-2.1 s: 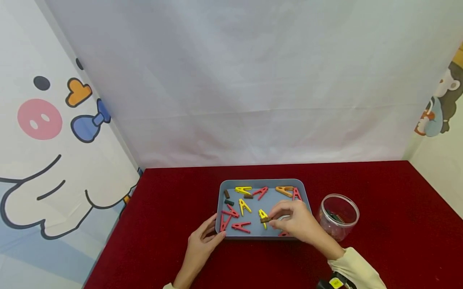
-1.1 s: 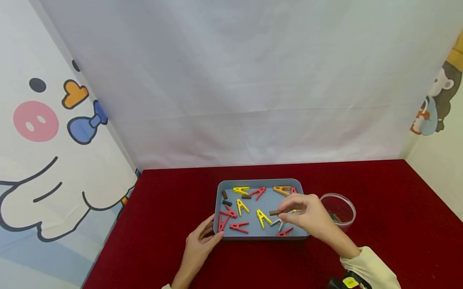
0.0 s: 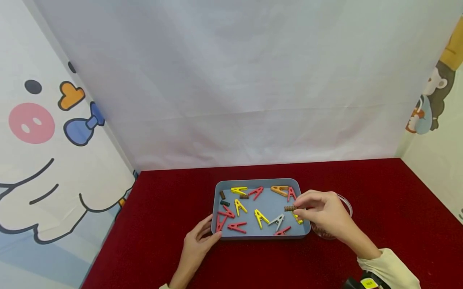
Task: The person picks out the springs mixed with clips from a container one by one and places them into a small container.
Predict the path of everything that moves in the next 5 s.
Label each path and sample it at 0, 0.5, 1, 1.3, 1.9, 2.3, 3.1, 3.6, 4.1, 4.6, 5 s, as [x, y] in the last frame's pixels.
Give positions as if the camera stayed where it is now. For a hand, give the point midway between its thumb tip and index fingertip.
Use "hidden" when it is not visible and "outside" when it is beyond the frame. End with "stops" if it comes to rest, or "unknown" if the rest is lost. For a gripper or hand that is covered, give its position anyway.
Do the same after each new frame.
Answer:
brown coil spring: [290, 209] [298, 206] [304, 205] [308, 204] [314, 203] [319, 203] [326, 203] [325, 206] hidden hidden hidden
right hand: [288, 206] [296, 203] [301, 201] [305, 201] [311, 200] [315, 199] [321, 200] [319, 202] [319, 203] [310, 200] [297, 197]

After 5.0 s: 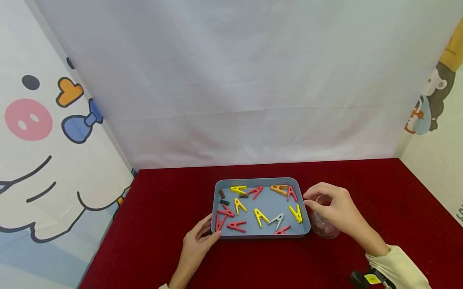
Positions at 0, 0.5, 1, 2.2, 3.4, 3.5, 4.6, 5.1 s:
right hand: [297, 196] [285, 196] [276, 197] [256, 197] [244, 194] [243, 194] [239, 195] [241, 197]

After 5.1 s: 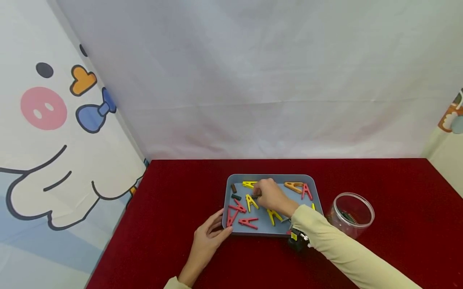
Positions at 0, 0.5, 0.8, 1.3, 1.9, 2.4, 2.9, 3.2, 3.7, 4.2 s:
brown coil spring: [256, 196] [257, 197] [258, 198] [265, 201] [273, 202] [283, 203] [296, 206] [300, 208] [308, 210] [317, 210]
right hand: [253, 193] [253, 195] [254, 196] [261, 199] [266, 200] [276, 202] [289, 204] [293, 205] [300, 207] [311, 207]

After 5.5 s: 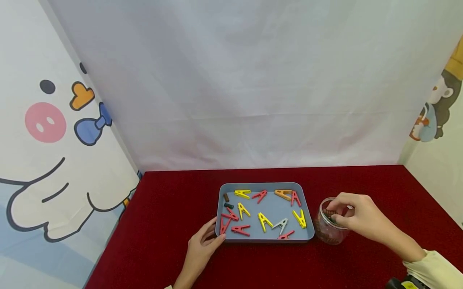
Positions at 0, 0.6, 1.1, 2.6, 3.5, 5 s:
right hand: [323, 210] [328, 209] [328, 209] [297, 202] [272, 204] [240, 200]

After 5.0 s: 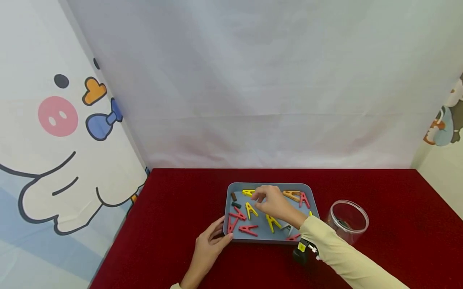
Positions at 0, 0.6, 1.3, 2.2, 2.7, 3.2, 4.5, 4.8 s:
dark green coil spring: [237, 205] [237, 205] [236, 204] [238, 201] [244, 200] [248, 202] [264, 206] [267, 206]
right hand: [248, 200] [239, 198] [235, 202] [236, 199] [238, 199] [243, 200] [259, 204] [260, 205]

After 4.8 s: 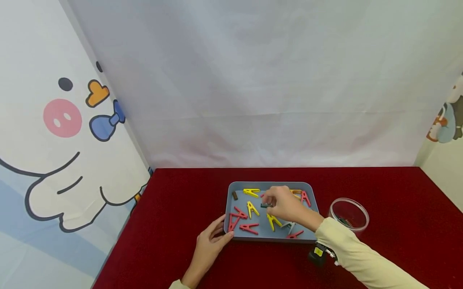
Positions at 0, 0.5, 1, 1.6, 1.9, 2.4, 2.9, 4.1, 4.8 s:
dark green coil spring: [266, 205] [273, 208] [279, 207] [288, 209] [292, 211] [304, 213] [315, 212] [336, 213] [341, 215]
right hand: [260, 203] [268, 205] [273, 206] [281, 207] [285, 209] [297, 210] [308, 210] [327, 209] [334, 211]

